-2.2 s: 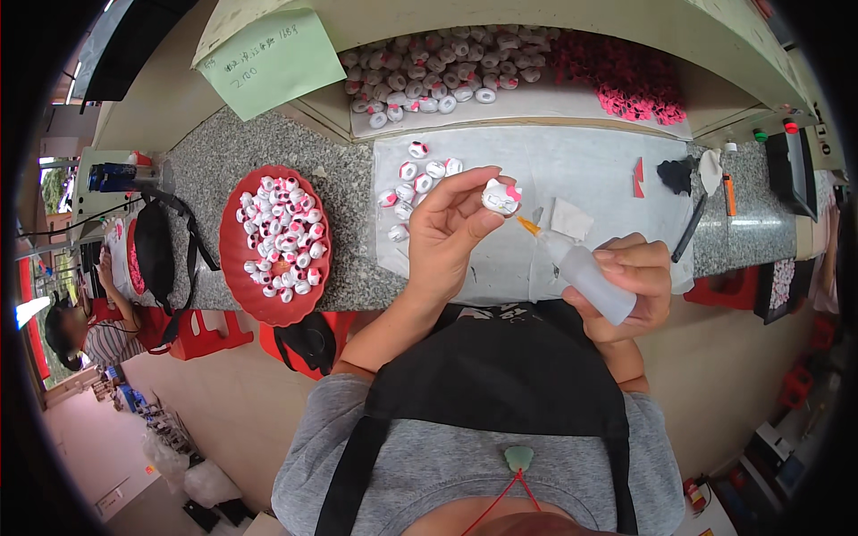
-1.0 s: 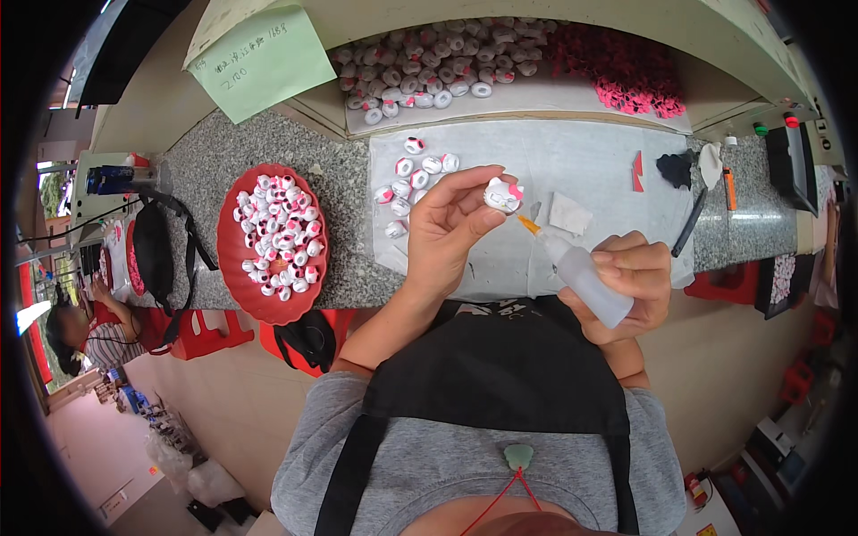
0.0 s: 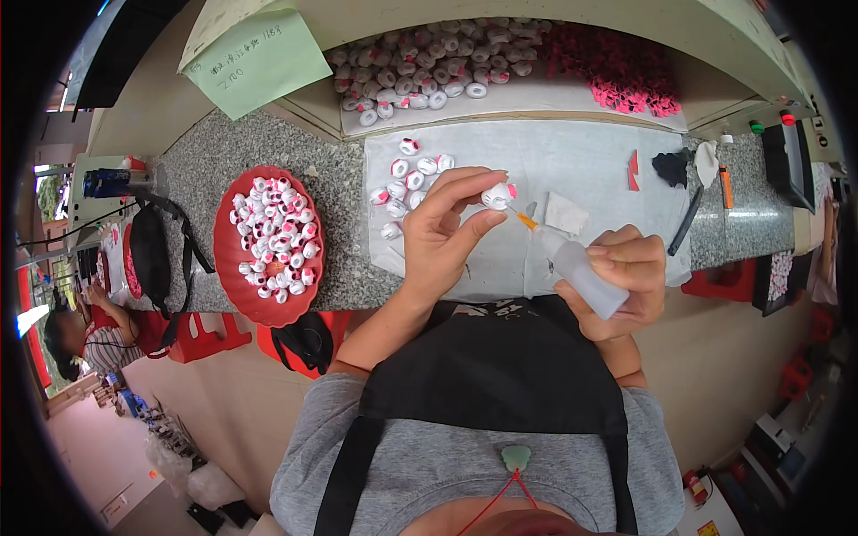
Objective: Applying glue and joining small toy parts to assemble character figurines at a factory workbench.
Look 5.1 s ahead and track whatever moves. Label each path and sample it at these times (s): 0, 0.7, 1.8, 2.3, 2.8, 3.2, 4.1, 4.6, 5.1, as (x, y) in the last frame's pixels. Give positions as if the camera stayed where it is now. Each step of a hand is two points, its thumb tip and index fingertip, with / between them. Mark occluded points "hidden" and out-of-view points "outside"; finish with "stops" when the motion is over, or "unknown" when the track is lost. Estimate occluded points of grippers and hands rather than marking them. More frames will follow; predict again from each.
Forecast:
translucent glue bottle with orange nozzle: (582, 272) (611, 151) (594, 178) (575, 197) (559, 218) (564, 217) (569, 221) (545, 205) (574, 204)
white cat figurine head: (499, 196) (471, 173) (470, 167) (505, 190) (503, 202) (514, 216) (518, 212) (485, 196) hidden
small pink and black toy part: hidden hidden (536, 165) (508, 200) (509, 213) (516, 225) (521, 220) hidden hidden
left hand: (501, 219)/(496, 177) (463, 192)/(462, 153) (472, 186)/(457, 149) (501, 207)/(498, 178) (494, 222)/(494, 188) (506, 234)/(509, 206) (509, 232)/(512, 199) (489, 211)/(485, 185) (447, 110)/(436, 92)
right hand: (551, 282)/(597, 264) (601, 158)/(608, 140) (551, 166)/(556, 165) (528, 202)/(533, 197) (514, 221)/(525, 192) (513, 239)/(517, 203) (524, 226)/(520, 193) (514, 211)/(511, 180) (568, 214)/(574, 182)

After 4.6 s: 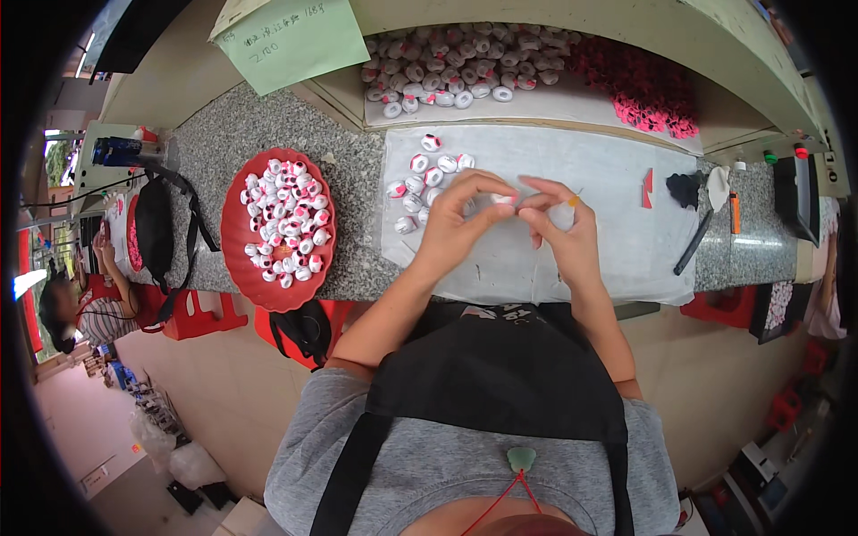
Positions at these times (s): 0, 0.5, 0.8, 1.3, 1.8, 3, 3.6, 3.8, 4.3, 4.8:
translucent glue bottle with orange nozzle: (562, 214) (590, 215) (635, 222) (622, 276) (607, 282) (601, 280) (615, 255) (624, 201) (600, 92) (625, 184)
white cat figurine head: (464, 99) (467, 96) (521, 164) (529, 194) (532, 198) (537, 201) (526, 193) (476, 161) (445, 166) (524, 168)
left hand: (506, 214)/(505, 189) (473, 111)/(463, 92) (514, 179)/(517, 152) (519, 218)/(517, 170) (524, 223)/(523, 173) (528, 229)/(531, 185) (512, 217)/(515, 174) (466, 187)/(458, 142) (439, 183)/(425, 142) (512, 194)/(506, 152)
right hand: (531, 217)/(531, 186) (583, 225)/(591, 194) (627, 242)/(645, 204) (585, 291)/(644, 267) (572, 297)/(629, 274) (568, 292)/(624, 275) (589, 266)/(636, 247) (610, 206)/(628, 181) (600, 97)/(600, 83) (585, 174)/(592, 169)

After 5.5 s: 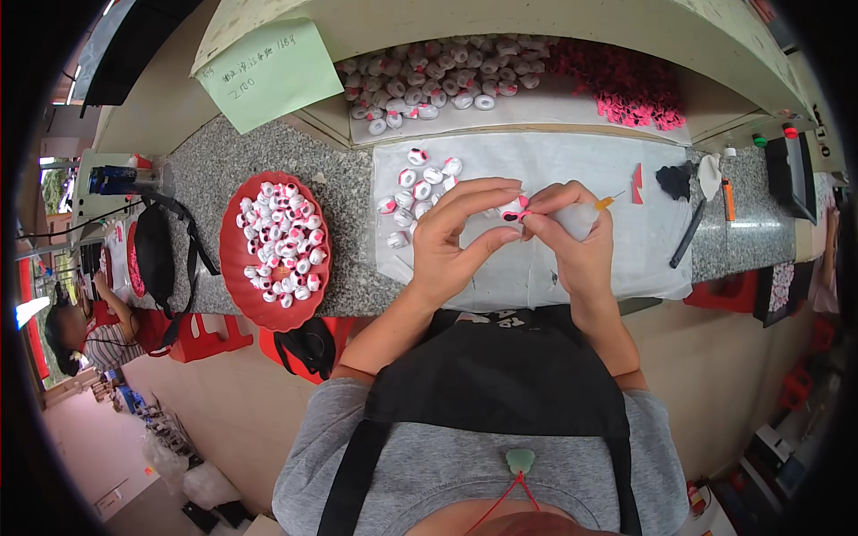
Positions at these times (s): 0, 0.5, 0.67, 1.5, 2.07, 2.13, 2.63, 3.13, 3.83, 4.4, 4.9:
translucent glue bottle with orange nozzle: (575, 220) (560, 229) (566, 235) (573, 232) (607, 218) (613, 219) (608, 208) (613, 260) (582, 281) stops
white cat figurine head: (513, 208) (517, 228) (519, 237) (525, 233) (506, 193) (514, 212) stops
white cat figurine head: (484, 102) (484, 102) (484, 102) (484, 102) (484, 102) (484, 102) (493, 114) (492, 195) (504, 205) (507, 209) (508, 212)
small pink and black toy part: (515, 216) (517, 235) (519, 242) (525, 236) (520, 215) stops
left hand: (508, 228)/(509, 194) (505, 241)/(509, 209) (509, 247)/(512, 219) (517, 246)/(519, 212) (510, 186)/(515, 169) (505, 166)/(509, 148) (495, 132)/(489, 111) (491, 212)/(487, 172) (498, 227)/(496, 180) (503, 231)/(498, 183) (505, 234)/(503, 186)
right hand: (530, 222)/(540, 209) (515, 241)/(524, 208) (519, 247)/(530, 218) (532, 244)/(534, 214) (578, 213)/(582, 180) (584, 215)/(591, 181) (602, 222)/(606, 184) (584, 272)/(639, 246) (544, 300)/(602, 274) (555, 295)/(607, 277) (556, 297)/(606, 281)

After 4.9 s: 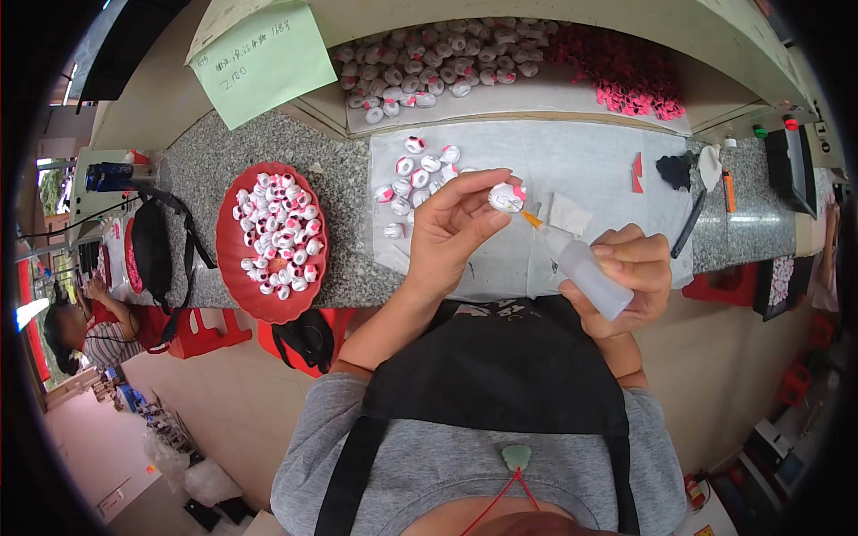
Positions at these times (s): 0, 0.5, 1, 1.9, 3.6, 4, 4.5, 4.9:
translucent glue bottle with orange nozzle: (587, 272) (578, 271) (611, 180) (607, 149) (561, 222) (565, 221) (564, 220) (569, 225)
white cat figurine head: (507, 197) (506, 196) (425, 155) (462, 154) (512, 220) (513, 211) (514, 214) (518, 225)
small pink and black toy part: hidden hidden hidden (568, 130) (514, 231) (514, 222) (514, 223) (521, 236)
left hand: (504, 220)/(501, 172) (507, 218)/(508, 176) (433, 177)/(416, 134) (462, 172)/(452, 130) (499, 233)/(502, 206) (500, 230)/(503, 195) (505, 231)/(505, 197) (510, 243)/(508, 208)
right hand: (556, 283)/(607, 267) (548, 282)/(597, 262) (592, 187)/(617, 164) (577, 140)/(578, 136) (511, 241)/(513, 205) (517, 228)/(512, 190) (521, 230)/(515, 194) (528, 242)/(521, 213)

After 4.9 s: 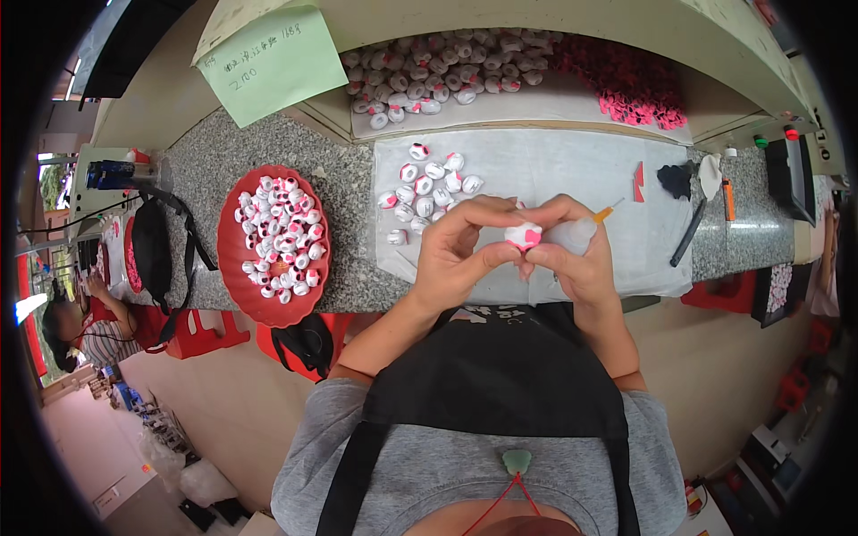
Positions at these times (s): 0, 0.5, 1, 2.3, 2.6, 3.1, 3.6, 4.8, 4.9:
translucent glue bottle with orange nozzle: (572, 236) (581, 229) (609, 209) (585, 283) (590, 284) (586, 287) (581, 287) (603, 91) (606, 118)
white cat figurine head: (523, 236) (542, 223) (471, 160) stops
white cat figurine head: (465, 95) (465, 95) (469, 97) hidden (501, 202) (507, 206) (508, 210) (446, 175) (460, 172)
small pink and black toy part: (526, 247) (547, 229) (474, 161) stops
left hand: (514, 252)/(513, 217) (535, 235)/(538, 210) (466, 106)/(459, 88) unknown
right hand: (532, 252)/(526, 223) (545, 231)/(541, 208) (594, 220)/(605, 187) (550, 300)/(602, 276) (557, 296)/(609, 277) (552, 299)/(606, 281) (540, 302)/(599, 279) (588, 97)/(595, 86) (578, 120)/(581, 105)

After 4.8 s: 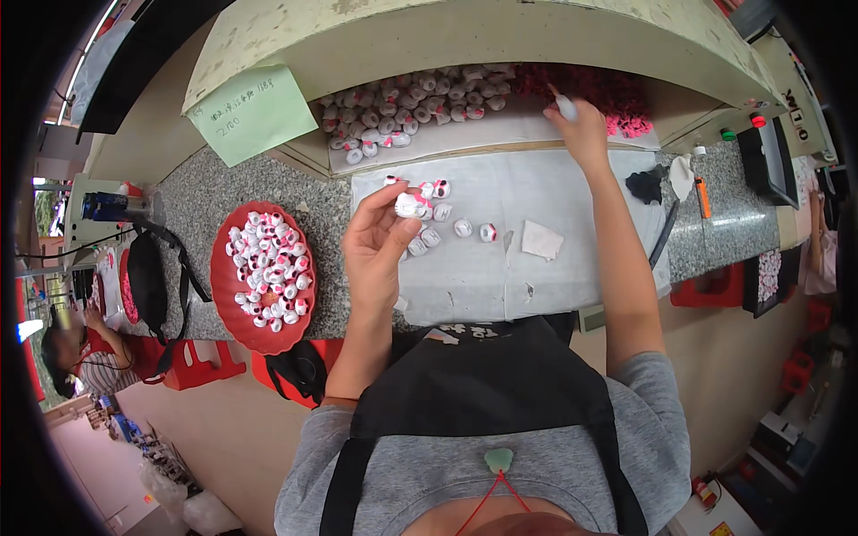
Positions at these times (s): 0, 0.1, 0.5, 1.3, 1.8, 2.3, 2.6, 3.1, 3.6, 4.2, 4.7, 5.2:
translucent glue bottle with orange nozzle: (566, 107) (568, 134) (556, 229) (538, 235) (531, 244) (535, 245) (534, 242) (541, 213) (565, 220) (558, 223) (589, 228) (569, 282)
white cat figurine head: (410, 205) (424, 202) (461, 208) (471, 226) (484, 244) (485, 239) (485, 238) (489, 206) (469, 211) (469, 211) hidden hidden
white cat figurine head: hidden hidden hidden hidden hidden hidden hidden hidden (460, 109) (471, 173) (458, 210) (461, 218)
small pink and black toy part: hidden (533, 132) (496, 238) (474, 235) (485, 252) (485, 249) (486, 247) (493, 211) (471, 210) (471, 210) hidden hidden
left hand: (419, 222)/(403, 183) (431, 221)/(416, 181) (465, 231)/(455, 190) (472, 247)/(470, 211) (473, 261)/(475, 231) (474, 257)/(478, 226) (479, 259)/(480, 225) (487, 222)/(491, 199) (458, 124)/(463, 109) (455, 173)/(464, 161) (442, 216)/(457, 189) (453, 237)/(451, 199)
right hand: (552, 115)/(558, 103) (541, 139)/(543, 125) (511, 235)/(517, 229) (492, 241)/(500, 222) (486, 260)/(490, 229) (492, 256)/(491, 228) (495, 255)/(492, 226) (511, 220)/(510, 195) (549, 224)/(564, 189) (553, 238)/(547, 198) (583, 248)/(596, 211) (540, 305)/(587, 269)

